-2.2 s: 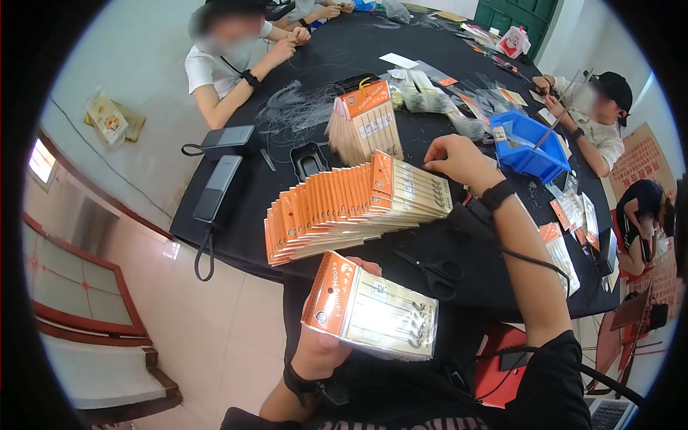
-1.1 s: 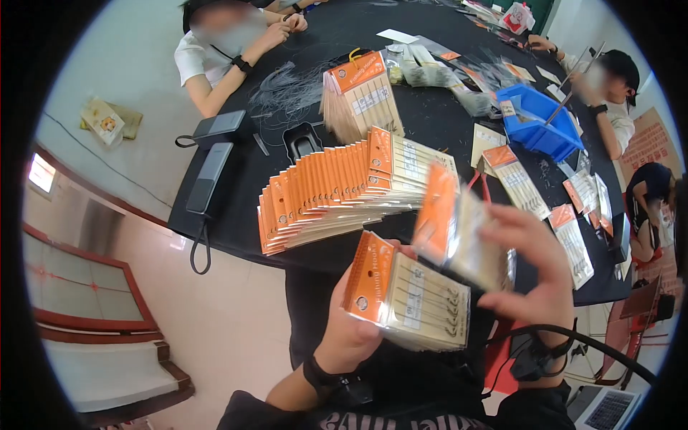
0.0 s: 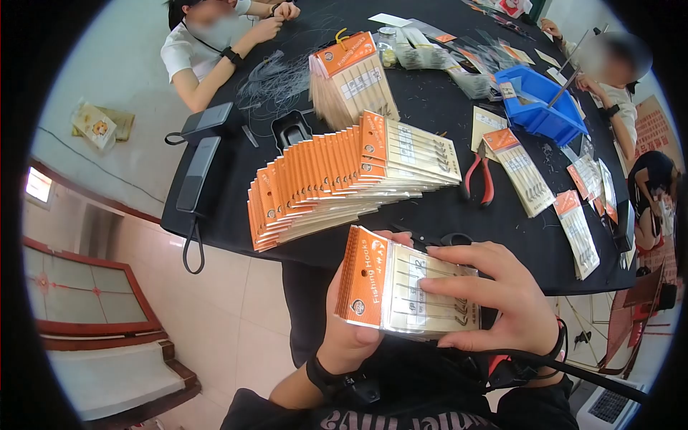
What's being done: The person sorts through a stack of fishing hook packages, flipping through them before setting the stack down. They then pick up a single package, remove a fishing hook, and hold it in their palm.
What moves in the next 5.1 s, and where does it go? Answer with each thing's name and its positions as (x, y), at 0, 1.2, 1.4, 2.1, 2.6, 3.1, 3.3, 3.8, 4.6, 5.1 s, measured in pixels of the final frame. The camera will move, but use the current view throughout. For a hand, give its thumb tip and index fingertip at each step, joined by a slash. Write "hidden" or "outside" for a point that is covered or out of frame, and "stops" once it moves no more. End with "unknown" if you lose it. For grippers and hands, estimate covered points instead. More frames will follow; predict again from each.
thick stack of orange-topped fishing hook packages: (406, 286) (385, 310) (407, 314) (418, 367) (417, 375) stops
small yellow rubber band: hidden (454, 117) (469, 157) (429, 352) (429, 354) (430, 356) (432, 351) (445, 343) (446, 350) (446, 355)
left hand: (367, 342)/(382, 229) (313, 346)/(372, 240) (326, 320)/(411, 246) (367, 365)/(455, 298) (370, 377)/(467, 304) (368, 383)/(471, 309) (367, 382)/(474, 310) (370, 383)/(474, 310) (382, 383)/(475, 312) (376, 384)/(475, 314)
right hand: (445, 341)/(431, 288) (461, 124)/(465, 124) (482, 169)/(481, 167) (454, 347)/(446, 339) (454, 362)/(433, 347) (453, 363)/(433, 345) (457, 360)/(437, 339) (468, 350)/(451, 336) (473, 354)/(454, 353) (474, 350)/(459, 350)

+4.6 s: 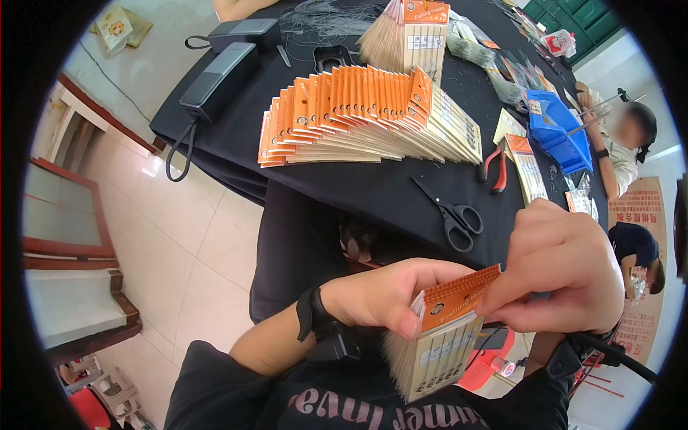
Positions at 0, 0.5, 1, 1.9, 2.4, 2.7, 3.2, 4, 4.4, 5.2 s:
thick stack of orange-topped fishing hook packages: (442, 334) (440, 333) (439, 334) (438, 341) (441, 336) (440, 331) (446, 326) (495, 322) (505, 352) (487, 317)
left hand: (422, 330)/(484, 282) (416, 330)/(487, 284) (414, 334)/(486, 283) (415, 349)/(488, 293) (414, 342)/(488, 290) (410, 319)/(483, 282) (428, 314)/(486, 275) (489, 403)/(517, 269) (491, 411)/(536, 292) (516, 376)/(503, 255)
right hand: (501, 313)/(492, 306) (501, 311)/(493, 304) (496, 316)/(493, 307) (499, 315)/(489, 308) (505, 298)/(500, 291) (503, 289)/(498, 280) (507, 273)/(501, 261) (531, 309)/(544, 295) (533, 351)/(554, 330) (511, 291)/(531, 276)

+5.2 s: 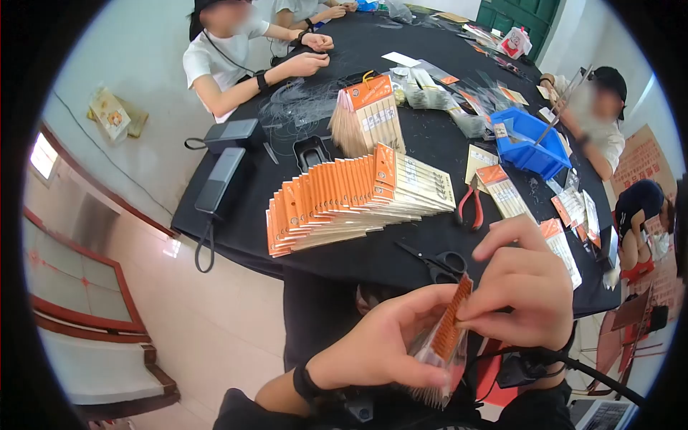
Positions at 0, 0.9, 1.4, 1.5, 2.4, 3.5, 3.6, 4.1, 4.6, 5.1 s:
thick stack of orange-topped fishing hook packages: (444, 344) (489, 258) (464, 238) (463, 238) (454, 289) (444, 293) (432, 272) (434, 239) (524, 248) (554, 259)
small yellow rubber band: hidden hidden hidden hidden (462, 249) (491, 237) (500, 228) hidden hidden hidden
left hand: (458, 385)/(467, 291) (503, 298)/(493, 211) (487, 270)/(449, 194) (485, 270)/(449, 197) (443, 313)/(463, 225) (423, 295)/(456, 238) (413, 257)/(433, 210) (356, 183)/(418, 176) (478, 281)/(463, 181) (542, 317)/(454, 197)
right hand: (464, 321)/(472, 308) (542, 279)/(521, 244) (473, 277)/(484, 230) (471, 277)/(484, 230) (461, 293)/(467, 258) (498, 245)/(505, 239) (504, 240)/(511, 234) (488, 289)/(520, 229) (545, 340)/(520, 213) (592, 323)/(595, 237)

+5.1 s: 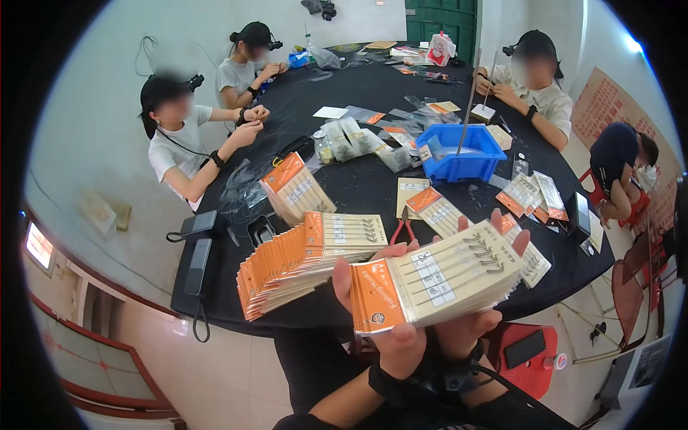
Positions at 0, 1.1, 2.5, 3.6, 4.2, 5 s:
thick stack of orange-topped fishing hook packages: (435, 279) (417, 311) (411, 278) (437, 263) (456, 249) (497, 215)
left hand: (399, 340)/(332, 254) (330, 391)/(351, 320) (325, 314)/(345, 250) (443, 247)/(387, 188) (478, 265)/(426, 188) (515, 246)/(464, 150)
right hand: (501, 329)/(518, 229) (486, 380)/(530, 286) (460, 318)/(480, 292) (470, 295)/(474, 276) (436, 305)/(480, 240) (515, 264)/(505, 223)

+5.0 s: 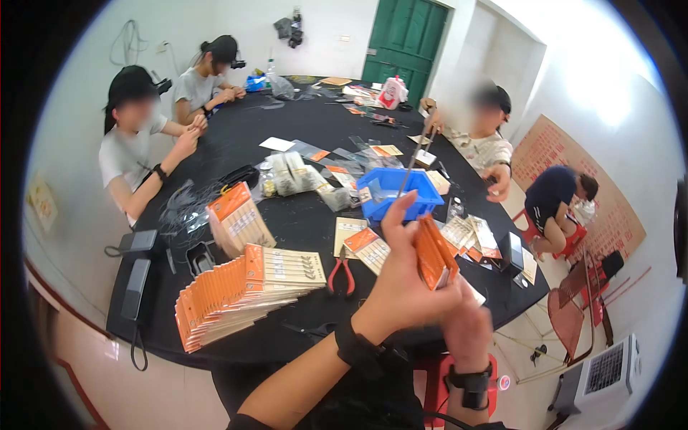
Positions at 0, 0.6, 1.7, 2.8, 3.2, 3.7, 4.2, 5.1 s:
thick stack of orange-topped fishing hook packages: (436, 256) (454, 252) (448, 120) stops
thin stack of orange-topped hook packages: (369, 249) (369, 249) (369, 249) (369, 249) (377, 255) (415, 236) (476, 192) (470, 190)
thin stack of orange-topped hook packages: (471, 292) (471, 292) (471, 292) (471, 292) (471, 292) (471, 292) (471, 292) (462, 281)
left hand: (455, 283)/(412, 198) (445, 254)/(388, 190) (294, 356)/(303, 350) (304, 360)/(313, 355) (300, 354)/(311, 353) (299, 352)/(310, 352) (303, 340)/(311, 345) (300, 334)/(304, 340)
right hand: (454, 299)/(443, 263) (475, 256)/(444, 262) (450, 285)/(471, 274) (447, 298)/(480, 274) (371, 281)/(407, 252) (407, 258)/(435, 249) (469, 200)/(494, 197) (460, 312)/(487, 286)

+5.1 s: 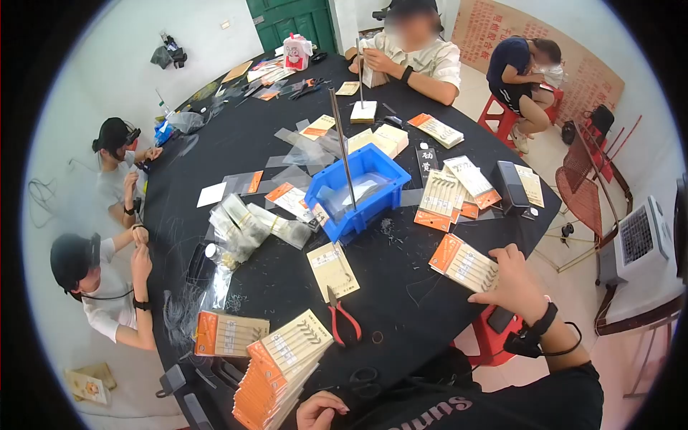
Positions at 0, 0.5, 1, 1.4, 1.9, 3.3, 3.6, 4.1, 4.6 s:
small yellow rubber band: (377, 338) (377, 338) (377, 338) (377, 338) (364, 325) (464, 122) (469, 134) (477, 138) (492, 112)
thin stack of orange-topped hook packages: (467, 266) (464, 265) (437, 117) (434, 126) stops
left hand: (335, 410)/(341, 408) (330, 414)/(338, 411) (314, 407)/(325, 399) (306, 402)/(318, 393) (303, 407)/(318, 396) (303, 405)/(314, 393) (303, 403)/(313, 389) (301, 404)/(312, 389) (298, 406)/(312, 391)
right hand: (475, 299)/(495, 256) (471, 297)/(493, 270) (438, 131)/(458, 124) (436, 128)/(456, 115) (380, 350)/(370, 328) (470, 139)/(462, 122) (468, 141)/(469, 130) (471, 137)/(482, 138) (491, 111)/(498, 116)

